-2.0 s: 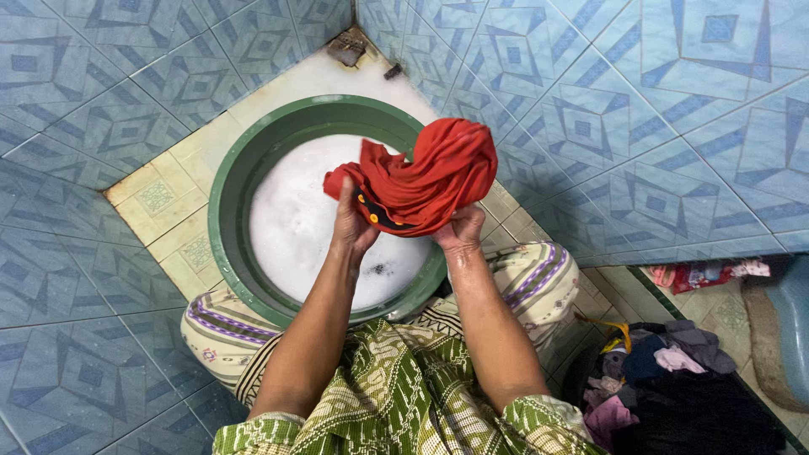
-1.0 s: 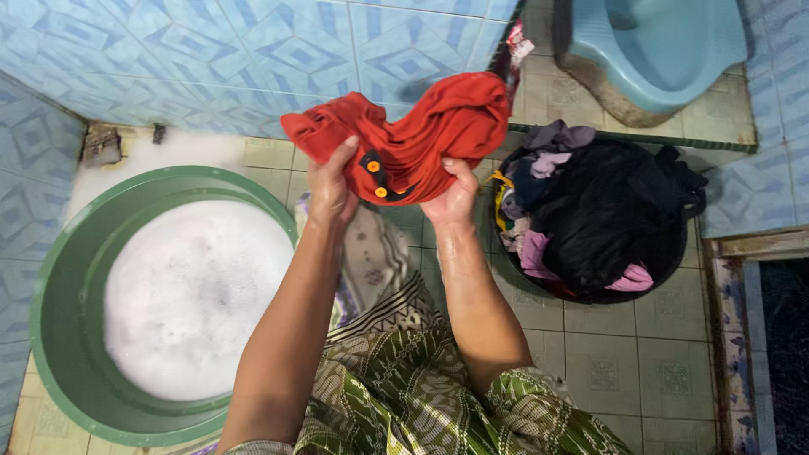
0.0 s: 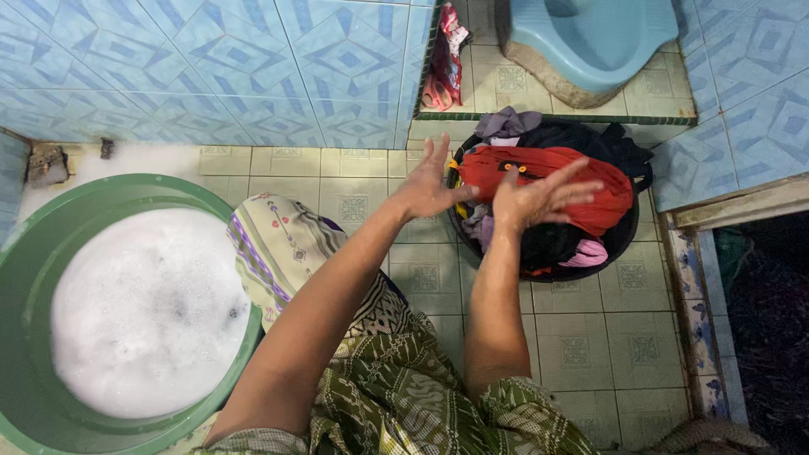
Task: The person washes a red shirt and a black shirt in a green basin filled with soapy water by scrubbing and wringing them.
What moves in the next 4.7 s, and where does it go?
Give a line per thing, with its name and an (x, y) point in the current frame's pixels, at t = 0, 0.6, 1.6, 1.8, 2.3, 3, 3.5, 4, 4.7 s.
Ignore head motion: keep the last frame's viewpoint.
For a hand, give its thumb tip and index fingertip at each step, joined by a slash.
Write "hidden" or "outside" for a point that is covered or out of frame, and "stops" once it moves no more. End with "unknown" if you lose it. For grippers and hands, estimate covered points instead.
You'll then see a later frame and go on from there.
black shirt: hidden hidden hidden hidden hidden (133, 330) (204, 330) (231, 298) (198, 310)
tan cloth: hidden hidden hidden hidden hidden outside outside (108, 385) outside
left hand: (476, 195)/(439, 135) (282, 178)/(212, 128) (218, 342)/(161, 350) (246, 351)/(205, 351) (296, 351)/(274, 349) (106, 390)/(89, 389) (190, 355)/(170, 337) (201, 367)/(189, 360) (192, 331)/(187, 342)
right hand: (512, 167)/(588, 163) (284, 155)/(335, 86) (225, 306)/(215, 255) (250, 312)/(240, 276) (271, 335)/(262, 312) (152, 269)/(149, 259) (233, 308)/(198, 294) (216, 262)/(210, 246) (199, 294)/(199, 288)

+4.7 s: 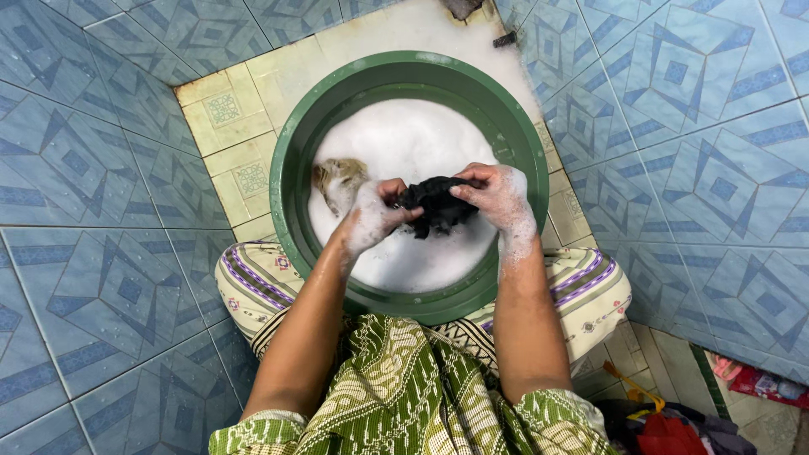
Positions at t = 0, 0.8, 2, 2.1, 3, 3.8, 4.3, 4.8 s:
black shirt: (437, 202) (398, 173) (383, 246) (394, 242) (401, 198) stops
left hand: (420, 213)/(404, 211) (307, 157)/(292, 157) (405, 238)/(390, 202) (397, 239)/(384, 211) (400, 202)/(400, 189) (326, 179)/(320, 176) (342, 172)/(343, 178) (319, 176)/(316, 172)
right hand: (451, 193)/(453, 185) (490, 154)/(493, 142) (413, 213)/(417, 210) (425, 198)/(416, 193) (425, 201)/(416, 178) (471, 172)/(472, 172) (492, 151)/(490, 158) (484, 159)/(484, 163)

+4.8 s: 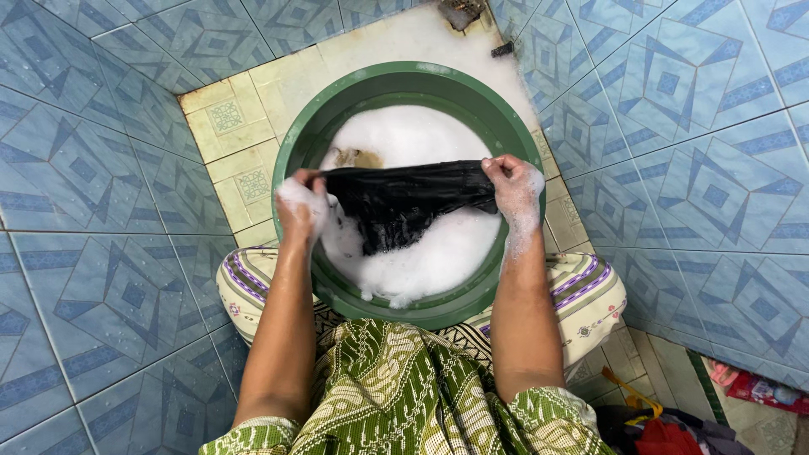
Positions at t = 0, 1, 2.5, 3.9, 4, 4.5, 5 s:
black shirt: (404, 200) (409, 197) (397, 216) (377, 200) (381, 207) (388, 221) (388, 212)
left hand: (319, 180)/(317, 176) (361, 196)/(356, 183) (349, 210)/(344, 198) (256, 182)/(258, 183) (268, 181)/(268, 183) (290, 208)/(284, 204) (262, 207)/(262, 192)
right hand: (481, 163)/(482, 167) (471, 196)/(484, 176) (438, 253)/(454, 215) (492, 192)/(480, 181) (459, 217)/(470, 200) (483, 217)/(491, 214) (513, 192)/(507, 175)

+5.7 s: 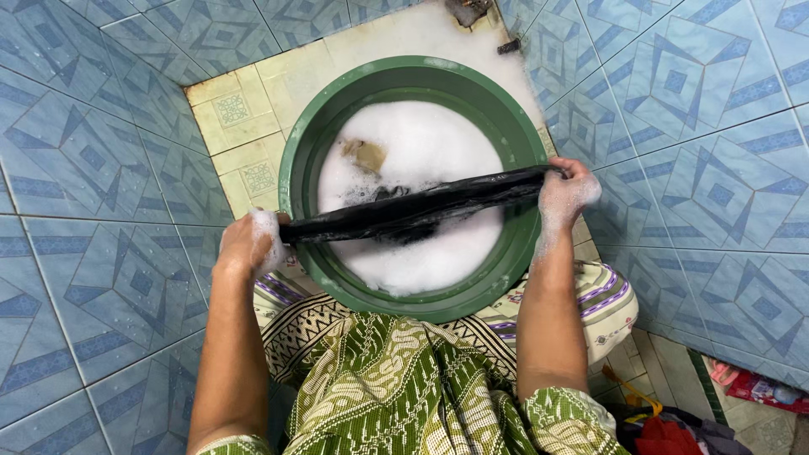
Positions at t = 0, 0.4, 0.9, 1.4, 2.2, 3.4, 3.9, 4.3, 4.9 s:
black shirt: (410, 210) (377, 200) (406, 214) (396, 212) (396, 213) (413, 194) (430, 178) (405, 212) (435, 171)
left hand: (286, 249)/(287, 228) (252, 173)/(262, 169) (319, 237)/(315, 206) (354, 192)/(353, 189) (378, 165)/(367, 158) (428, 228)/(421, 215) (416, 221)/(404, 204) (400, 284)/(392, 263) (454, 198)/(443, 170)
right hand: (550, 171)/(550, 159) (509, 205)/(495, 194) (496, 188)/(489, 177) (454, 208)/(440, 184) (386, 213)/(383, 183) (408, 171)/(410, 168) (441, 132)/(451, 123) (421, 219)/(432, 204) (434, 129)/(431, 122)

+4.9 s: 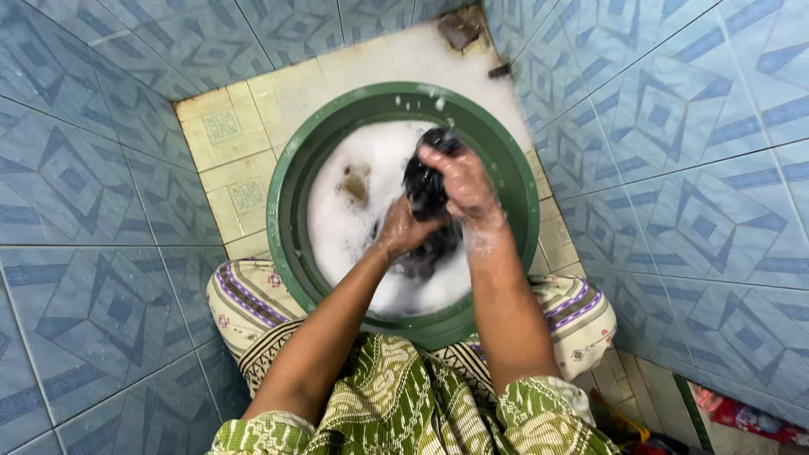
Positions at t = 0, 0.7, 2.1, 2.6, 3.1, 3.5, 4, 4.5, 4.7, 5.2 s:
black shirt: (427, 190) (404, 170) (414, 204) (418, 206) (422, 208) (426, 214) (431, 220) (399, 233) (403, 228) (422, 206)
left hand: (446, 216)/(435, 188) (334, 153)/(353, 150) (400, 214)/(397, 185) (395, 261)/(387, 232) (411, 224)/(409, 190) (398, 261)/(392, 243) (417, 235)/(420, 212) (395, 249)/(388, 231) (397, 254)/(390, 238) (393, 209)/(392, 182)
right hand: (427, 150)/(425, 142) (454, 186)/(456, 152) (427, 203)/(417, 177) (412, 258)/(415, 248) (447, 213)/(435, 177) (418, 261)/(419, 250) (458, 240)/(447, 220) (410, 247)/(416, 245) (415, 257)/(419, 252) (455, 206)/(449, 178)

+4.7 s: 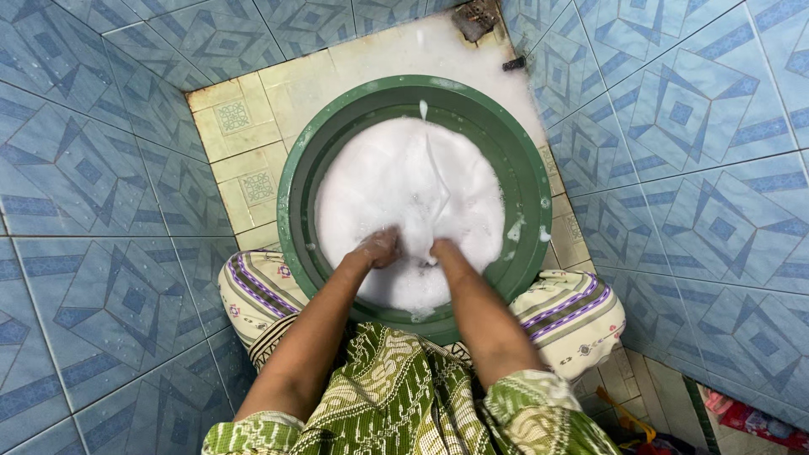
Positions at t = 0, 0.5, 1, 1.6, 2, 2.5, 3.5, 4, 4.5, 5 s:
black shirt: (410, 223) (429, 203) (423, 212) (417, 222) (414, 246) (444, 218) (440, 220) (406, 239) (433, 234) (415, 237)
left hand: (405, 249)/(398, 231) (399, 206)/(399, 178) (402, 261)/(395, 245) (396, 216)/(396, 192) (404, 266)/(395, 243) (426, 229)/(423, 212) (422, 220)/(426, 199) (406, 252)/(390, 220) (428, 239)/(427, 216) (405, 257)/(392, 224)
right hand: (422, 251)/(426, 247) (463, 203)/(457, 174) (417, 235)/(422, 233) (429, 218)/(429, 191) (421, 250)/(426, 244) (450, 242)/(450, 202) (455, 231)/(450, 209) (422, 247)/(425, 237) (436, 240)/(433, 224) (417, 237)/(424, 231)

